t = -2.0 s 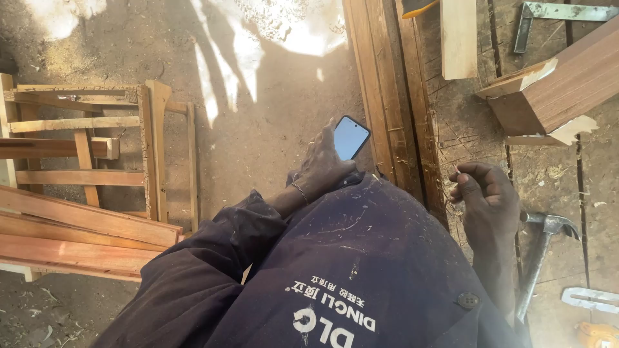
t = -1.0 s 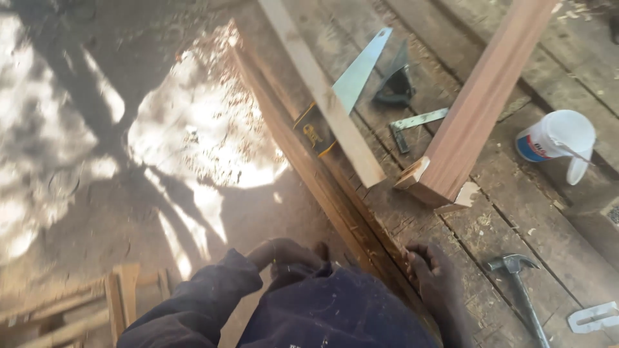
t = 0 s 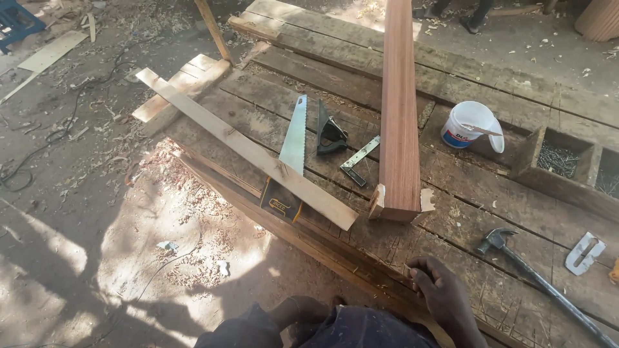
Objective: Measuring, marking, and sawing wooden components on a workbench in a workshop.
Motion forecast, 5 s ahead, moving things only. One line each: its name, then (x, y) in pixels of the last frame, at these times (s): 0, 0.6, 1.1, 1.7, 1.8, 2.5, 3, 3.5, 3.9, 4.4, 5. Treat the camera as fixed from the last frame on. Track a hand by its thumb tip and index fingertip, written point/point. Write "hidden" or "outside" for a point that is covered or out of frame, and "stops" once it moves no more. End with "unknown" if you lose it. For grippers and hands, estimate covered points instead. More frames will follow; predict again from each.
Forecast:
short white pencil: (408, 268) (416, 270) (436, 262) (460, 252) (455, 254) (426, 242) hidden hidden hidden hidden (440, 251)
long pale wooden plank: (242, 147) (242, 147) (242, 147) (242, 147) (242, 147) (242, 147) (235, 135) (232, 142) (248, 129) (282, 128) (268, 124)
metal try square: (359, 158) (359, 158) (359, 158) (359, 158) (359, 158) (359, 158) (359, 158) (357, 156) (353, 169) (347, 200) (449, 219)
left hand: (338, 315)/(324, 320) (338, 321)/(347, 324) (352, 311)/(351, 300) (451, 266)/(445, 268) (456, 255)/(455, 258) (350, 223)/(351, 221) (327, 209)/(334, 198) (318, 212)/(324, 200) (331, 179)/(342, 167) (367, 163)/(364, 153) (373, 175)/(377, 170)
right hand: (414, 272)/(408, 271) (421, 271)/(414, 274) (439, 257)/(429, 248) (471, 255)/(472, 250) (470, 256)/(470, 251) (433, 249)/(424, 245) (384, 229)/(386, 221) (340, 177)/(343, 177) (325, 198)/(326, 198) (374, 238)/(370, 228) (417, 244)/(429, 236)

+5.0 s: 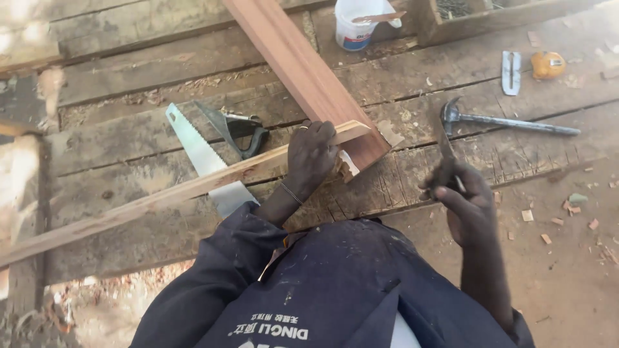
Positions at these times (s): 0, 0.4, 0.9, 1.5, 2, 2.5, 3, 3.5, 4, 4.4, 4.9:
short white pencil: (460, 185) (427, 160) (393, 135) (417, 131) (395, 131) (384, 123) (384, 123) (379, 133) (380, 119) (380, 116) (381, 114)
long pale wooden plank: (179, 193) (185, 186) (193, 178) (205, 172) (203, 171) (203, 172) (203, 170) (204, 169) (202, 171) stops
metal try square: (443, 145) (408, 89) (377, 94) (384, 84) stops
left hand: (331, 147)/(331, 140) (354, 140)/(347, 130) (364, 153)/(366, 124) (364, 141)/(367, 123) (364, 143)/(367, 119) (364, 145)/(367, 120) (364, 142)/(368, 117) (364, 139)/(367, 117) stops
right hand: (436, 193)/(437, 175) (396, 145)/(402, 127) (377, 155)/(377, 137) (414, 128)/(405, 126) (391, 131)/(384, 130) (386, 127)/(387, 121) (385, 125)/(385, 120) (374, 132)/(376, 131) (377, 121)/(381, 121) (376, 121)/(380, 120) (383, 116)/(384, 119)

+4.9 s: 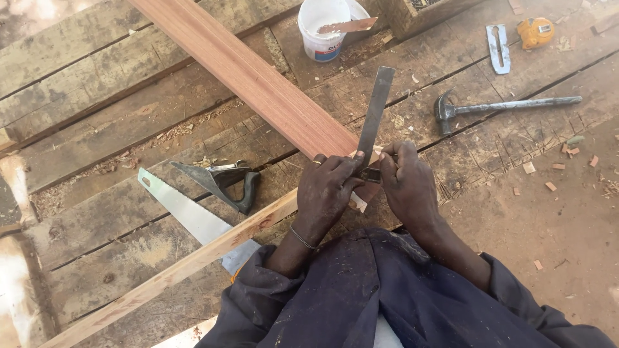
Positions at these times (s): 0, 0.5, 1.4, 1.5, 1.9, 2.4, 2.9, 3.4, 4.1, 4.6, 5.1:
short white pencil: (380, 152) (381, 152) (384, 152) (381, 151) (380, 151) (379, 150) hidden hidden (366, 150) (359, 126) (361, 126)
long pale wooden plank: (198, 258) (200, 257) (196, 260) (198, 259) (199, 259) (196, 259) (192, 264) (186, 260) (200, 221) (215, 186) (225, 167)
metal try square: (373, 118) (375, 118) (375, 120) (373, 120) (373, 119) (373, 120) (373, 122) (368, 139) (338, 147) (333, 120) (328, 108)
left hand: (365, 180)/(363, 156) (364, 180)/(365, 154) (366, 183)/(366, 157) (366, 182)/(366, 157) (365, 181)/(366, 157) (366, 181)/(366, 157) (365, 180)/(366, 160) (349, 175)/(333, 144) (328, 142)/(327, 123) (348, 155)/(329, 118) (345, 145)/(330, 115)
right hand: (383, 157)/(384, 155) (380, 164)/(381, 166) (392, 152)/(389, 159) (389, 152)/(388, 159) (382, 164)/(383, 171) (380, 152)/(384, 159) (384, 153)/(383, 159) (375, 123)/(365, 110) (350, 180)/(354, 146) (359, 118)/(353, 121) (355, 123)/(355, 125)

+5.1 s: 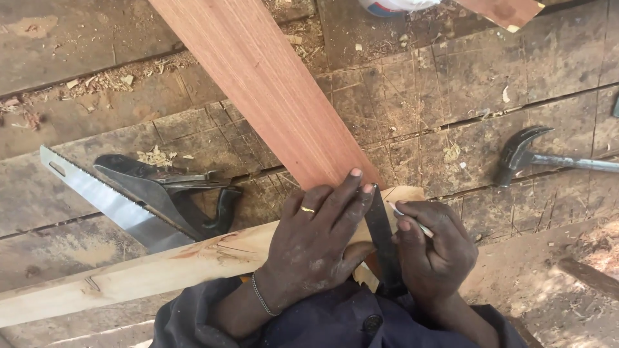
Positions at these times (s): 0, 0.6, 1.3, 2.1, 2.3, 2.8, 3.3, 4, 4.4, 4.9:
short white pencil: (412, 220) (398, 224) hidden hidden hidden (437, 142) hidden hidden hidden hidden
long pale wooden plank: (184, 266) (168, 295) (145, 323) (152, 313) (155, 314) (168, 291) (234, 310) outside outside outside
metal try square: (382, 237) (384, 287) (389, 321) (445, 172) (424, 162) (432, 170) (432, 170) (432, 170) hidden hidden
handsaw with yellow and black handle: (121, 208) (121, 208) (121, 208) (121, 208) (121, 208) (121, 208) (121, 208) (121, 208) (193, 227) (138, 236)
left hand: (379, 244)/(370, 187) (372, 250)/(369, 191) (371, 257)/(371, 202) (291, 238)/(269, 212) (281, 252)/(260, 237) (270, 228)/(251, 217) (241, 306)/(225, 274) outside outside outside
right hand: (406, 217)/(402, 207) (390, 218)/(389, 200) (400, 253)/(401, 242) (436, 165)/(436, 142) (419, 164)/(424, 142) (430, 160)/(426, 147) (445, 154)/(453, 147) (303, 336)/(288, 326) (253, 294)/(236, 282) unknown

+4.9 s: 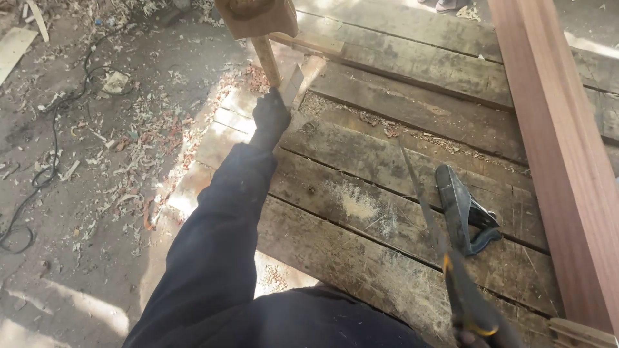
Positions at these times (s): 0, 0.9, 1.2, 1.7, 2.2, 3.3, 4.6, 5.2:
long pale wooden plank: (288, 92) (289, 98) (290, 97) (289, 90) (290, 90) (290, 91) (273, 134) (273, 133)
handsaw with yellow and black handle: (391, 218) (358, 173) (347, 168) (330, 164) (320, 170) (302, 126) (305, 140) (309, 156)
left hand: (286, 108)/(275, 93) (283, 114)/(280, 104) (287, 110)/(279, 90) (283, 106)/(284, 83) (282, 107)/(285, 82) (285, 104)/(286, 83) (289, 105)/(281, 101) (288, 107)/(280, 98)

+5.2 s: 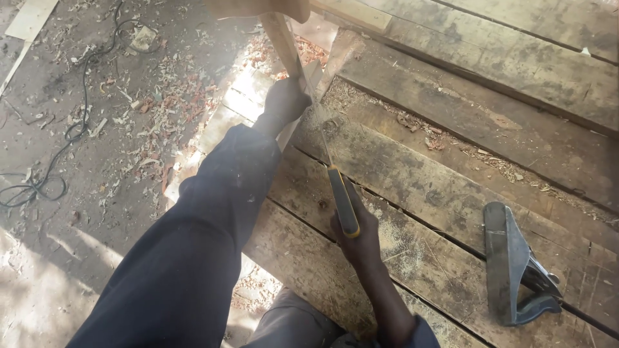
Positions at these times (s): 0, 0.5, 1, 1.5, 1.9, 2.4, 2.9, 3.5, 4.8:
long pale wooden plank: (288, 130) (288, 132) (287, 129) (287, 133) (285, 134) (288, 131) (284, 144) (257, 139) (314, 76)
handsaw with yellow and black handle: (329, 159) (339, 184) (322, 145) (328, 158) (328, 160) (332, 165) (330, 163) (327, 165) (331, 160)
left hand: (309, 100)/(301, 87) (302, 101)/(299, 98) (305, 101)/(300, 90) (307, 99)/(301, 91) (309, 101)/(302, 89) (309, 97)/(303, 87) (313, 106)/(307, 82) (305, 107)/(305, 85) (294, 106)/(308, 75)
right hand: (336, 215)/(346, 182) (345, 242)/(355, 207) (333, 206)/(338, 174) (337, 214)/(342, 186) (340, 217)/(344, 185) (341, 225)/(348, 191) (340, 226)/(347, 189) (333, 227)/(343, 190) (336, 222)/(343, 183)

